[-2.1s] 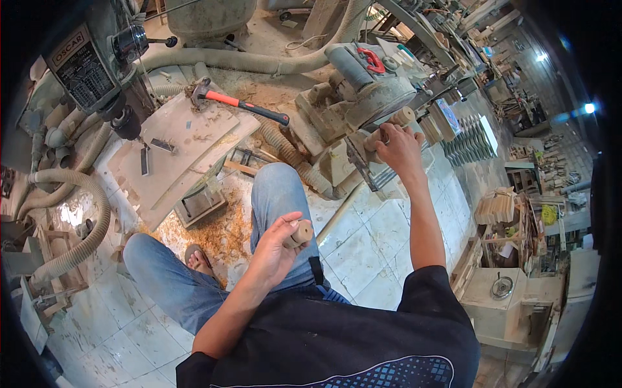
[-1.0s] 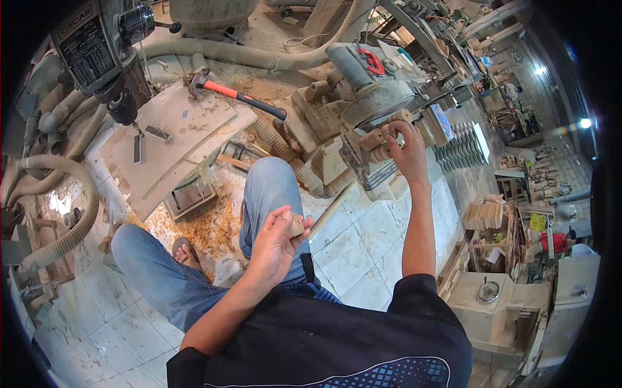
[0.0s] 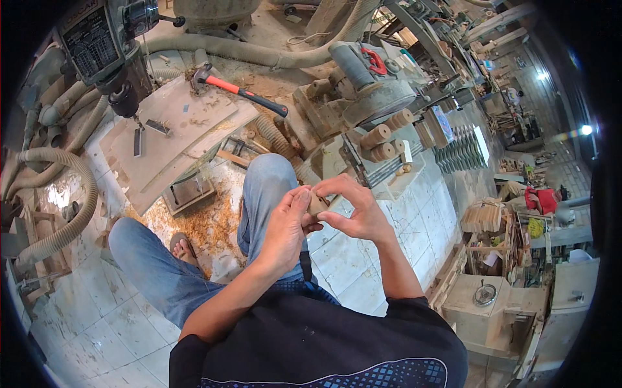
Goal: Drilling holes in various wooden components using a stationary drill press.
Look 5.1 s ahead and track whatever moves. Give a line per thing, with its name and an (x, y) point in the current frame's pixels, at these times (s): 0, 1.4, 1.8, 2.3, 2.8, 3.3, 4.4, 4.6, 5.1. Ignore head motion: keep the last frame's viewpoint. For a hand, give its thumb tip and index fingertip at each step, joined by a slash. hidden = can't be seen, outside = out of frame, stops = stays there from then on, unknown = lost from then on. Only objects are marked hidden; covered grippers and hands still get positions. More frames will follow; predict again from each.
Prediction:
round wooden disc: (315, 204) (399, 139) hidden hidden hidden hidden (401, 147) stops
round wooden disc: hidden hidden hidden hidden hidden hidden (411, 165) (406, 152) (398, 144)
round wooden disc: hidden hidden hidden hidden hidden (113, 302) (196, 242) (178, 249) (194, 249)
left hand: (300, 190)/(311, 188) (265, 209)/(279, 206) (117, 295)/(120, 285) (168, 286)/(152, 285) (160, 285)/(155, 286) (117, 301)/(94, 282) (180, 228)/(198, 211) (160, 237)/(179, 219) (176, 234)/(196, 219)
right hand: (324, 216)/(323, 192) (388, 139)/(399, 125) (332, 169)/(340, 147) (289, 184)/(294, 160) (280, 197)/(287, 176) (221, 243)/(211, 221) (392, 171)/(410, 162) (394, 157)/(409, 147) (387, 154)/(400, 141)

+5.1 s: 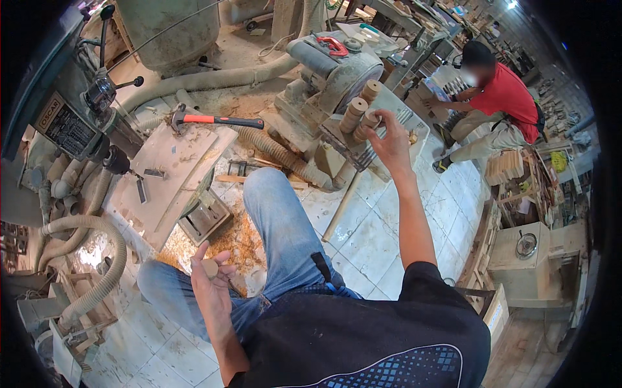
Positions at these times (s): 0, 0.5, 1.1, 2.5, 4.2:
round wooden disc: (209, 269) (211, 269) (223, 265) (349, 189) (358, 106)
left hand: (188, 260)/(205, 243) (192, 259)/(209, 243) (200, 253)/(217, 239) (338, 169)/(337, 161) (134, 297)/(134, 289)
right hand: (370, 131)/(378, 113) (374, 132)/(386, 115) (377, 137)/(388, 113) (351, 206)/(353, 184) (375, 92)/(374, 78)

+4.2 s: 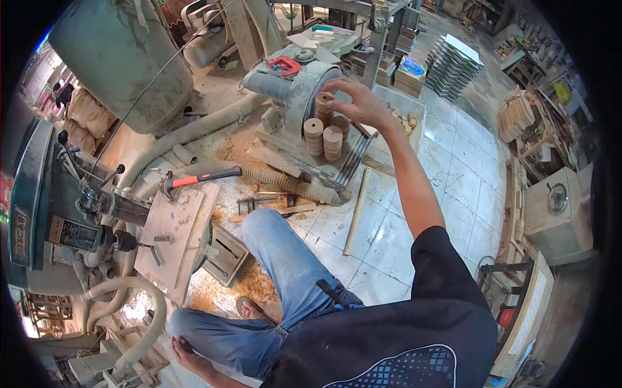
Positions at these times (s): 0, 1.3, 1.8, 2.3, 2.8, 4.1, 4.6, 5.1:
left hand: (172, 343)/(171, 336) outside (175, 380)/(188, 355) (209, 338)/(191, 339) (196, 328)/(178, 332) (189, 324)/(172, 323) (194, 325)/(176, 324) (197, 324)/(177, 322)
right hand: (332, 103)/(325, 88) (358, 116)/(354, 97) (371, 153)/(367, 147) (250, 215)/(246, 208) (243, 231)/(243, 220) (242, 235)/(240, 226) (246, 232)/(243, 220) (249, 228)/(245, 217)

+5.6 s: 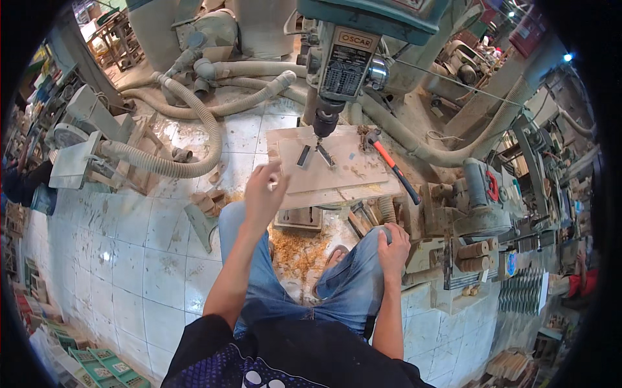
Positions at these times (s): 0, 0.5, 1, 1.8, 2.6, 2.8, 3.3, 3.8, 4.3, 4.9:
left hand: (289, 177)/(278, 165) (321, 144)/(311, 140) (332, 190)/(332, 183) (330, 195)/(329, 196) (322, 185)/(319, 177) (338, 196)/(337, 182) (343, 198)/(334, 180) (366, 204)/(363, 188) (382, 204)/(380, 190) (386, 192)/(382, 173)

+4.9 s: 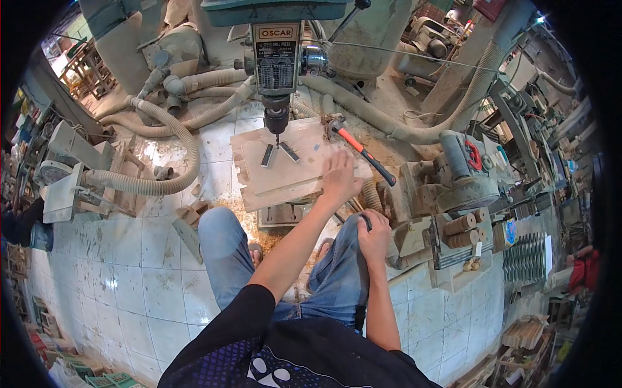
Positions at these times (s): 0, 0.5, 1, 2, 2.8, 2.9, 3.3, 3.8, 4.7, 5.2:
left hand: (360, 178)/(353, 159) (354, 192)/(348, 176) (228, 225)/(220, 214) (210, 241)/(190, 223) (194, 251)/(172, 236) (182, 265)/(163, 255) (227, 337)/(227, 334) (271, 380)/(265, 377) (291, 370)/(281, 364) (269, 362)/(266, 361)
right hand: (361, 221)/(365, 212) (362, 221)/(366, 213) (363, 222)/(366, 215) (346, 219)/(350, 211) (342, 219)/(346, 211) (344, 216)/(346, 208) (354, 284)/(350, 287) (356, 301)/(357, 300) (335, 246)/(353, 226) (290, 256)/(315, 222)

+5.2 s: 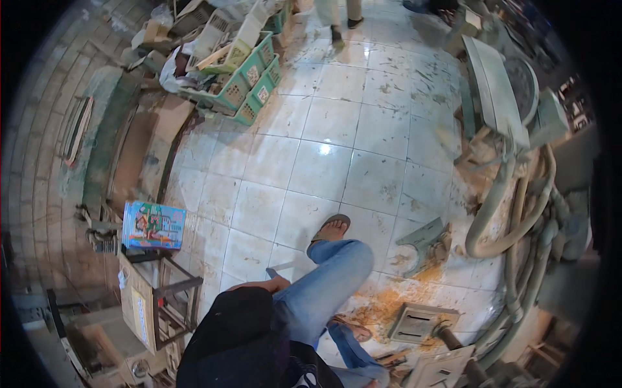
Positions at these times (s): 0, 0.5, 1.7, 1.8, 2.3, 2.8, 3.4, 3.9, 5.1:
long wooden plank with circle mark: (215, 56) (215, 56) (393, 194) (435, 314) outside (401, 385) (398, 370) (421, 360) (451, 349)
left hand: (292, 296)/(292, 286) (215, 121)/(208, 115) (329, 257)/(320, 250) (352, 347)/(348, 335) (391, 365)/(395, 362) (404, 350)/(411, 351) (418, 375)/(435, 368) (416, 370)/(428, 361) (438, 365)/(452, 361)
right hand: (378, 370)/(389, 382) (346, 307)/(357, 318) (382, 303)/(391, 291) (407, 341)/(415, 330) outside (399, 376)/(412, 380) (409, 365)/(421, 369) (409, 387)/(418, 382) outside

